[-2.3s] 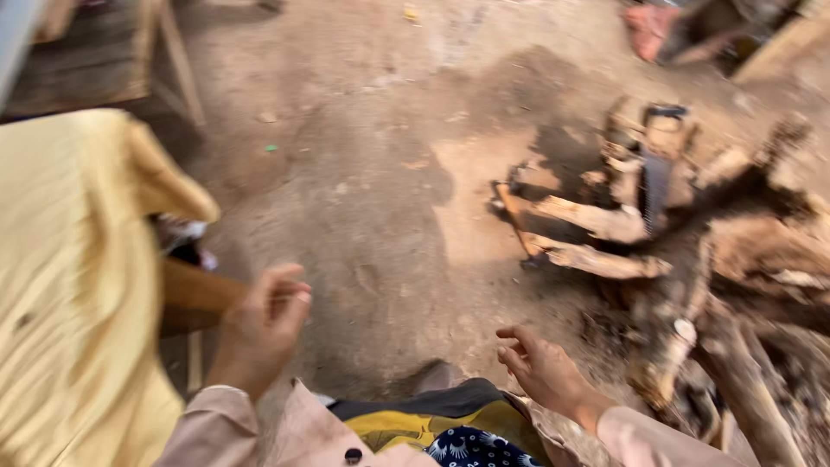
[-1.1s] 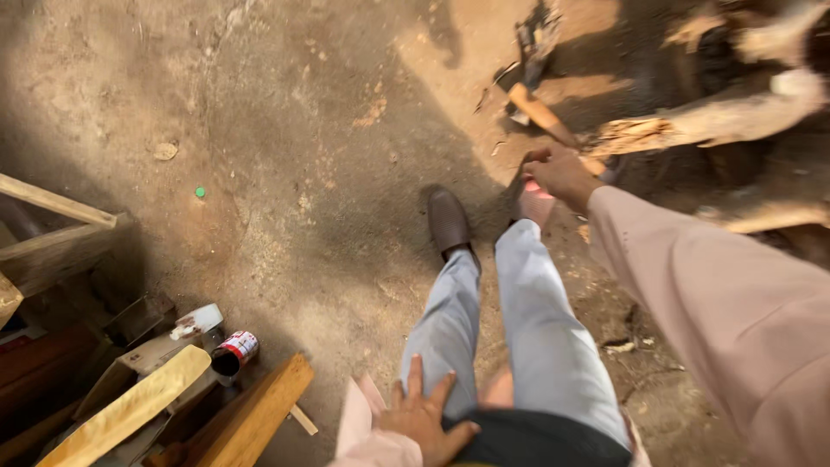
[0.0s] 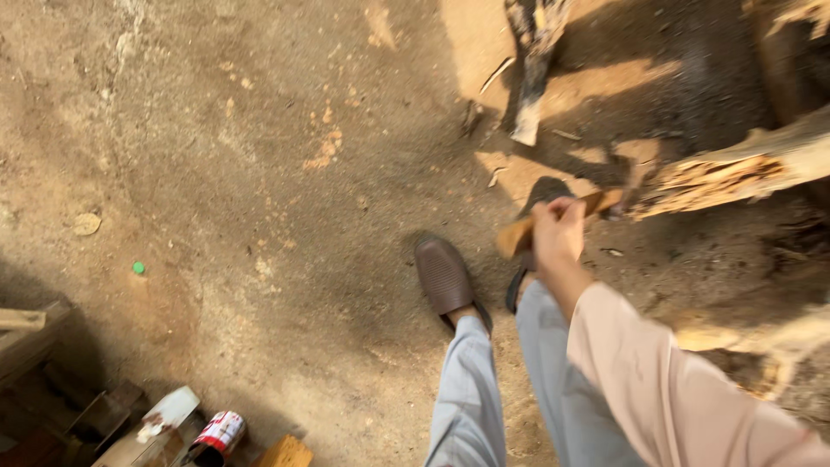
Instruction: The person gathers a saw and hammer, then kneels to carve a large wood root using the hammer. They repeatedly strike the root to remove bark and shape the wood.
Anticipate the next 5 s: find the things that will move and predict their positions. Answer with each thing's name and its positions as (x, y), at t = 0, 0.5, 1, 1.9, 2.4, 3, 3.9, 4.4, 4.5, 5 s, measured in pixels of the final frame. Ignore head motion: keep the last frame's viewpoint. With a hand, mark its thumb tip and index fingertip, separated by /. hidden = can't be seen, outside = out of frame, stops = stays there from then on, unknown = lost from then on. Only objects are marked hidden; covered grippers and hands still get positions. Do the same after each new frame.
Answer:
claw hammer with wooden handle: (577, 211) (425, 332) (390, 419) (427, 393) outside outside outside outside outside outside
left hand: (477, 415)/(430, 367) (481, 322)/(514, 344) (450, 447)/outside outside outside outside outside outside outside outside
right hand: (527, 167)/(550, 164) outside/(480, 389) unknown

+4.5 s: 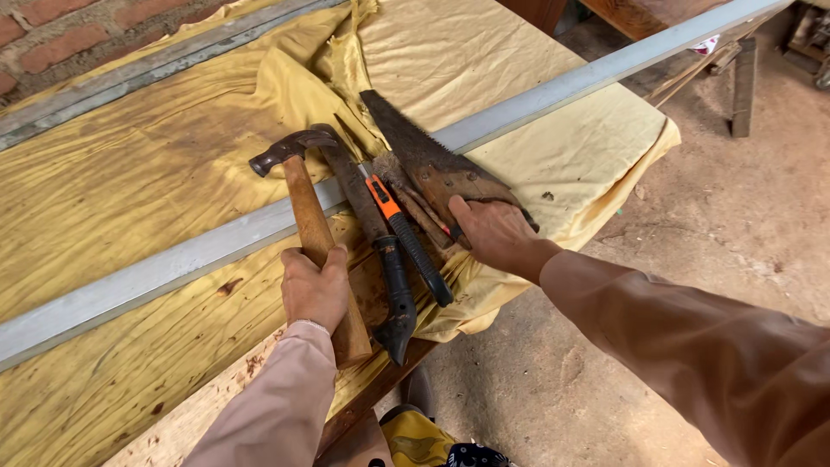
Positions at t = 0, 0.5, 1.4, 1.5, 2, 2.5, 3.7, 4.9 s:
claw hammer with wooden handle: (313, 233) (324, 244) (318, 248) (317, 246) (321, 248) (319, 255) hidden hidden
pruning saw with orange and black handle: (385, 202) (385, 202) (383, 204) (383, 197) (348, 207) (337, 219) hidden hidden
left hand: (338, 247)/(307, 260) (356, 250)/(318, 261) (361, 291)/(299, 265) (360, 289)/(298, 262) (338, 273)/(305, 263) (327, 274)/(303, 255) outside unknown
right hand: (472, 237)/(464, 216) (438, 246)/(433, 224) (420, 257)/(433, 233) (424, 244)/(435, 221) (385, 277)/(390, 241) (374, 335)/(369, 303) outside outside

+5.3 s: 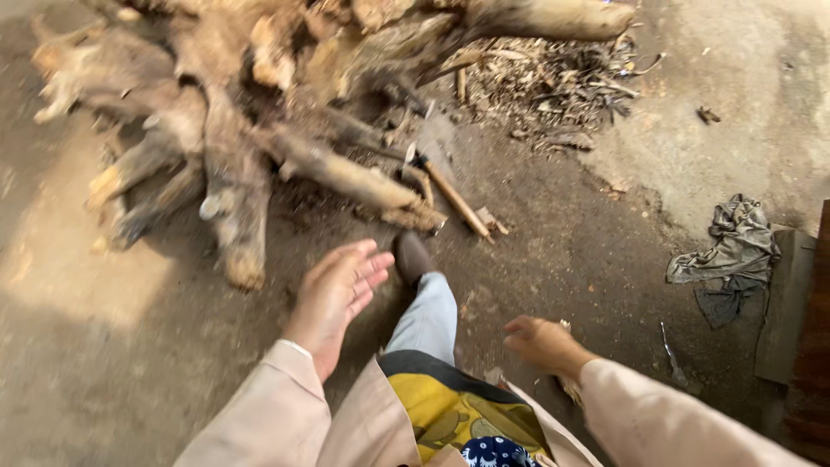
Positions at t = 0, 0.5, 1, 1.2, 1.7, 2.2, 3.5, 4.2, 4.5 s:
long wooden-handled blade with black wrap: (441, 185) (441, 185) (441, 185) (441, 185) (438, 190) (473, 210) (513, 135) (761, 84) (752, 93)
left hand: (356, 251)/(375, 247) (438, 157)/(433, 151) (428, 184)/(419, 185) (426, 191)/(418, 190) (424, 196)/(416, 198) (424, 192)/(417, 196) (486, 193)/(482, 203) (531, 174)/(522, 168) (530, 170)/(521, 159)
right hand: (499, 341)/(502, 325) (472, 188)/(472, 193) (453, 203)/(460, 190) (443, 205)/(457, 188) (439, 203)/(456, 202) (473, 233)/(492, 224) (555, 206)/(570, 193) (819, 164)/outside (801, 170)/(808, 175)

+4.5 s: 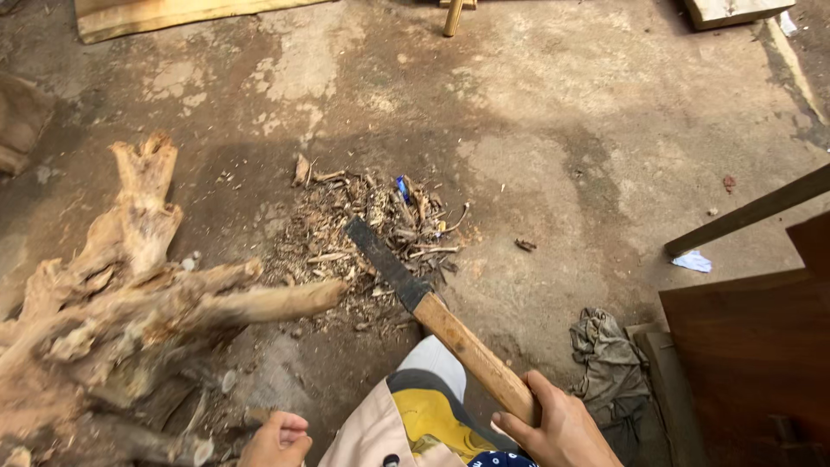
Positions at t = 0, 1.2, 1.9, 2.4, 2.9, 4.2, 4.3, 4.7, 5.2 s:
long wooden-handled blade with black wrap: (450, 331) (437, 68) outside (386, 28) (224, 44) (73, 54) (62, 66) outside outside
left hand: (310, 438)/(303, 423) (470, 117)/(458, 122) (449, 2)/(441, 14) (437, 59)/(435, 77) (273, 54)/(294, 80) (99, 55)/(130, 70) (90, 66)/(120, 81) (40, 78)/(68, 87) (35, 62)/(50, 64)
right hand: (499, 420)/(522, 402) (491, 104)/(498, 93) (460, 17)/(469, 14) (433, 55)/(440, 64) (282, 55)/(286, 58) (114, 20)/(121, 42) (97, 29)/(112, 49) (35, 40)/(44, 52) outside

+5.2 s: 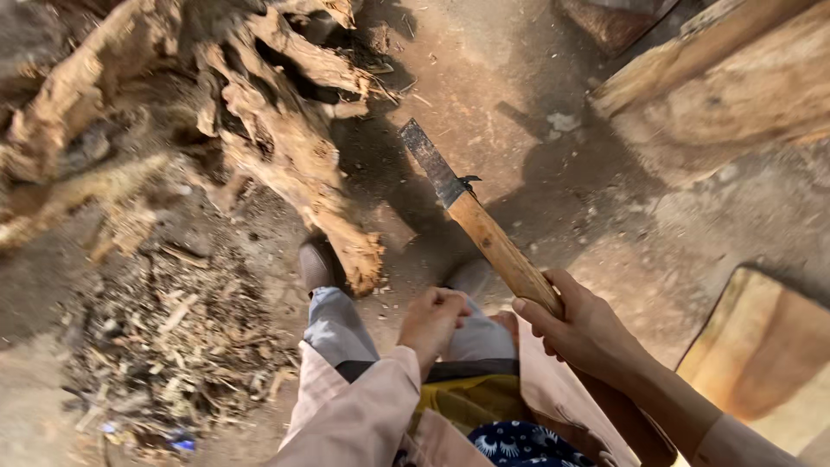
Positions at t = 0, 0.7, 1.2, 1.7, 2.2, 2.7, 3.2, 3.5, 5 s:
long wooden-handled blade with black wrap: (490, 240) (535, 217) (510, 89) (499, 30) (445, 48) (423, 61) (414, 24) (406, 31) (424, 7)
left hand: (462, 294)/(465, 303) (475, 252)/(474, 256) (480, 198)/(480, 206) (402, 130)/(398, 145) (341, 138)/(333, 135) (313, 63)/(292, 61) (289, 48)/(276, 55) (292, 50)/(278, 56) (301, 50)/(288, 54)
right hand: (514, 302)/(529, 293) (594, 305)/(594, 283) (544, 159)/(539, 134) (508, 43)/(508, 70) (445, 41)/(445, 70) (424, 59)/(412, 58) (428, 25)/(417, 22) (406, 35)/(398, 32) (447, 93)/(438, 89)

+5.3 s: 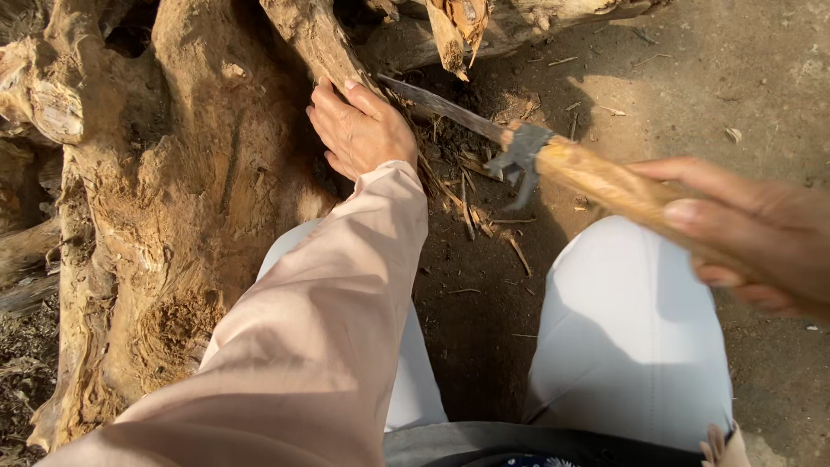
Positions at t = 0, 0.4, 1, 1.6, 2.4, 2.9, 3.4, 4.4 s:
long wooden-handled blade with black wrap: (616, 188) (656, 242) (570, 318) (553, 304) (618, 259) (591, 178) (665, 185) (626, 152)
right hand: (653, 215)/(635, 188) (709, 287)/(690, 251) (606, 341)/(588, 314) (594, 361)/(581, 302) (677, 303)/(639, 269) (611, 192)/(600, 180) (744, 199)/(707, 190) (709, 170)/(687, 166)

